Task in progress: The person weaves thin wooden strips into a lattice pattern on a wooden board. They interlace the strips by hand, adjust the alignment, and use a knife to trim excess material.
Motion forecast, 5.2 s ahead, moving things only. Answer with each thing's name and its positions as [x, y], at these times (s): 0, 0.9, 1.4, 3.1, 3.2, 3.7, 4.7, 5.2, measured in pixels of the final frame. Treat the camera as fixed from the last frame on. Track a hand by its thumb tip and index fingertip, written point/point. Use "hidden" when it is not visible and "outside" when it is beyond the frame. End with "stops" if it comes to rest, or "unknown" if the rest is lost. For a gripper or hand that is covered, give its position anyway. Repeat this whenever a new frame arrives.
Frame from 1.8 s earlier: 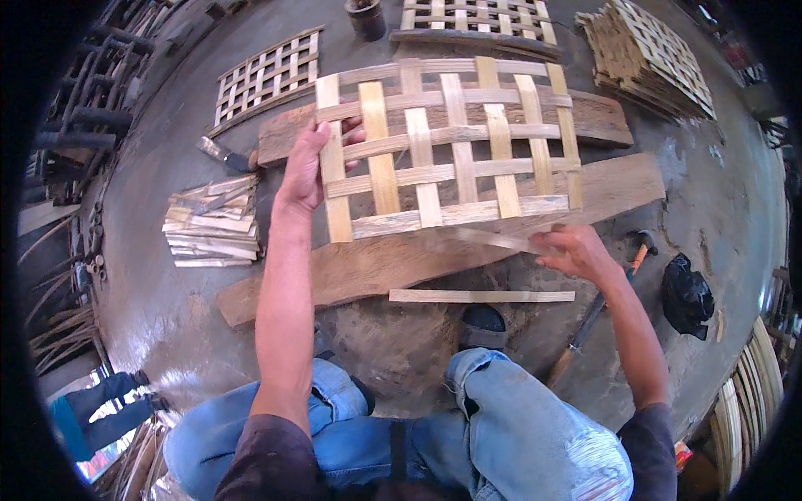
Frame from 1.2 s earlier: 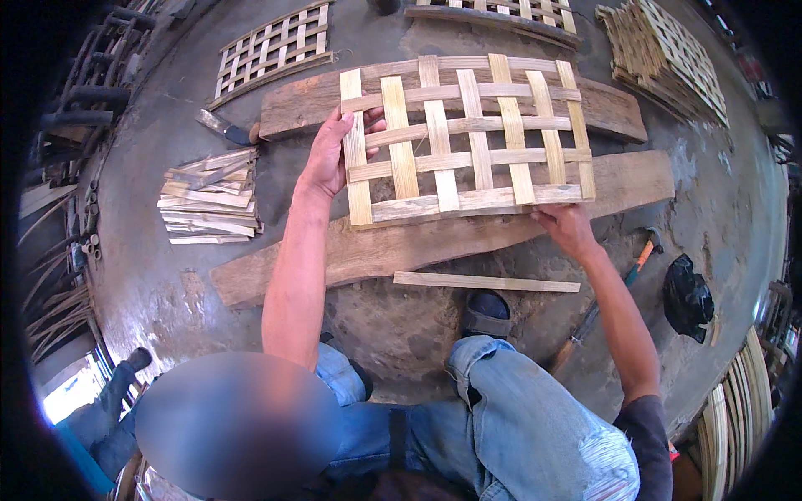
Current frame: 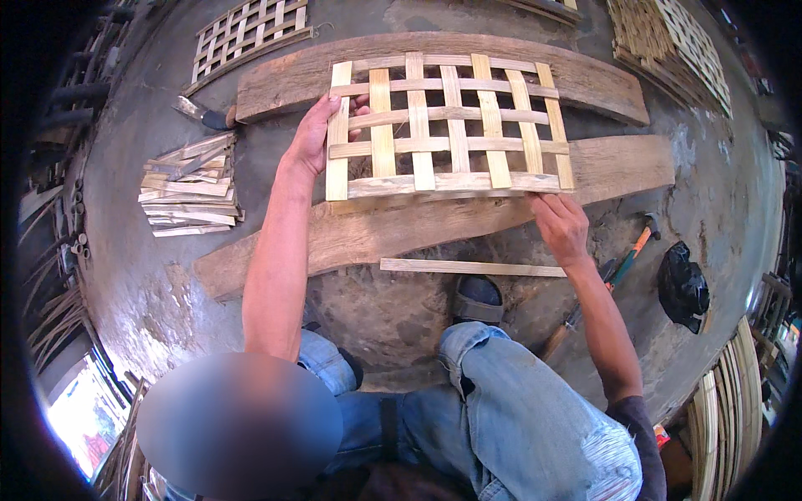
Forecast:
left hand: [338, 97]/[354, 88] [336, 101]/[352, 92] [340, 103]/[354, 94] [329, 217]/[331, 199] [331, 217]/[333, 198] [327, 219]/[334, 197] [331, 166]/[337, 166] [328, 165]/[335, 165]
right hand: [539, 212]/[533, 200] [528, 212]/[520, 198] [559, 208]/[560, 200] [563, 201]/[570, 188] [563, 199]/[570, 186] stops

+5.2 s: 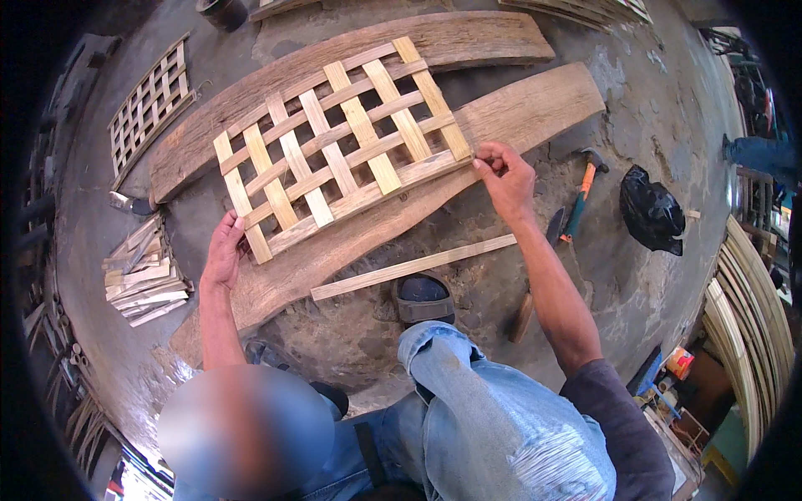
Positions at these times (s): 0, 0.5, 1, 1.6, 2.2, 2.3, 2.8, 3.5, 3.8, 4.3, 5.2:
bamboo strip with one dark side: [417, 266] [417, 266] [417, 266] [414, 264] [352, 220] [342, 219] [378, 214] [479, 247] [511, 245] [521, 243] [537, 241]
left hand: [242, 216]/[250, 213] [244, 216]/[251, 212] [247, 224]/[253, 218] [252, 246]/[254, 237] [215, 236]/[229, 227] [238, 247]/[246, 236] [260, 264]/[263, 256] [259, 281]/[253, 260] [261, 269]/[250, 242] [265, 269]/[246, 232] [262, 269]/[247, 235]
right hand: [479, 165]/[484, 146] [479, 161]/[483, 139] [492, 180]/[498, 163] [495, 255]/[487, 239] [471, 191]/[454, 182] [463, 189]/[447, 181] [500, 168]/[496, 157] [548, 129]/[542, 123] [556, 87]/[556, 88] [500, 148]/[501, 146] [483, 161]/[487, 151]

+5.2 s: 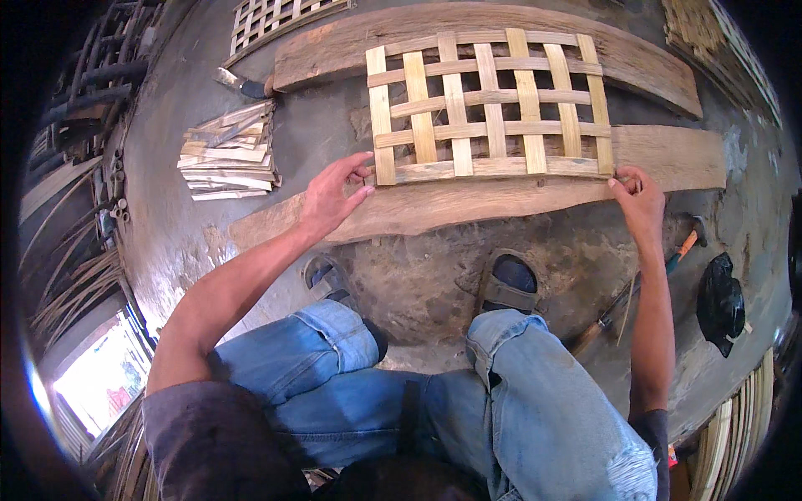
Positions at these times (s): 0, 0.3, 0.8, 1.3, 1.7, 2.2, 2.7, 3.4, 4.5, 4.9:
bamboo strip with one dark side: [630, 278] [631, 277] [632, 275] [633, 273] [640, 287] [616, 289] [617, 286] [609, 278] [606, 275] [615, 270]
left hand: [367, 191]/[367, 153] [371, 188]/[372, 151] [374, 188]/[376, 154] [368, 190]/[371, 156] [366, 196]/[361, 153] [360, 193]/[362, 156] [362, 190]/[362, 161] [365, 189]/[362, 167] [366, 190]/[368, 170] [371, 187]/[372, 166]
right hand: [614, 183]/[620, 175] [617, 182]/[622, 175] [616, 181]/[622, 174] [634, 181]/[634, 171] [638, 181]/[644, 175] [614, 183]/[614, 178] [617, 181]/[617, 179] [615, 171]/[616, 172] stops

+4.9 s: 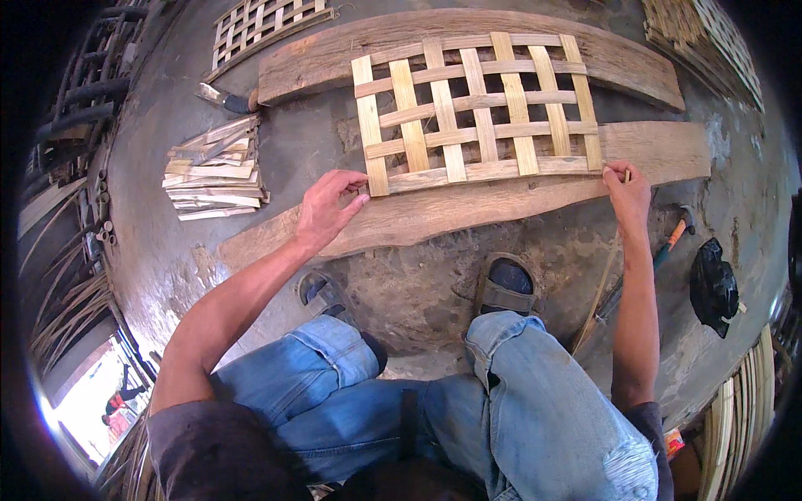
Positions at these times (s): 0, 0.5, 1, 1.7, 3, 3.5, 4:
bamboo strip with one dark side: [609, 266] [666, 282] [643, 201] [522, 184] [493, 174] stops
left hand: [364, 198]/[364, 177] [388, 232]/[388, 198] [505, 277]/[515, 237] [389, 210]/[393, 204] [363, 189]/[356, 181] stops
right hand: [607, 170]/[609, 169] [709, 191]/[679, 182] [757, 110]/[743, 99] [658, 159]/[651, 159] [617, 168]/[616, 166] stops

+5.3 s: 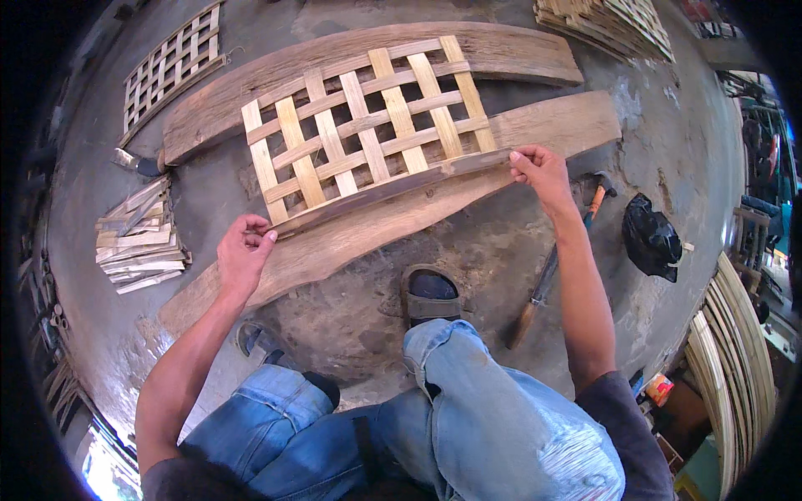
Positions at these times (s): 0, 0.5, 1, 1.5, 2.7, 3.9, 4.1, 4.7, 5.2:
left hand: [273, 233]/[263, 224] [272, 234]/[265, 224] [266, 231]/[262, 225] [207, 195]/[208, 185] [181, 235]/[179, 224] [188, 258]/[188, 252] [274, 229]/[277, 218] [359, 275]/[354, 271] [261, 240]/[257, 229]
right hand: [512, 154]/[512, 155] [508, 156]/[510, 155] [515, 152]/[514, 154] [645, 247]/[643, 246] [636, 239]/[640, 234] [663, 275]/[667, 272] [520, 230]/[522, 211] [365, 266]/[366, 254] [527, 167]/[527, 158]

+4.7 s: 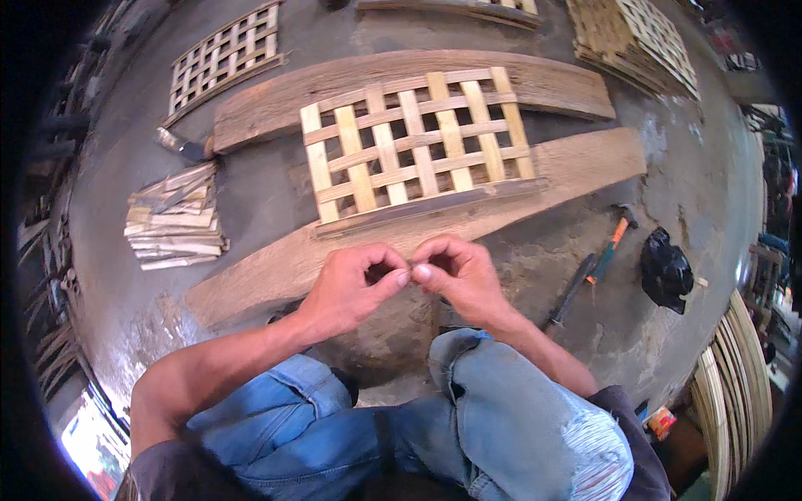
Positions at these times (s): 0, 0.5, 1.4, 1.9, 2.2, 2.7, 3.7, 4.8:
left hand: [407, 277]/[401, 274] [310, 236]/[307, 225] [321, 242]/[318, 224] [324, 240]/[318, 225] [319, 243]/[314, 228] [323, 239]/[318, 225] [324, 241]/[322, 226] [326, 246]/[326, 231]
right hand: [414, 270]/[415, 260] [560, 195]/[560, 187] [555, 186]/[552, 181] [554, 187]/[553, 183] [549, 187]/[548, 184] [551, 185]/[551, 183] [555, 186]/[554, 186] [562, 189]/[561, 189]

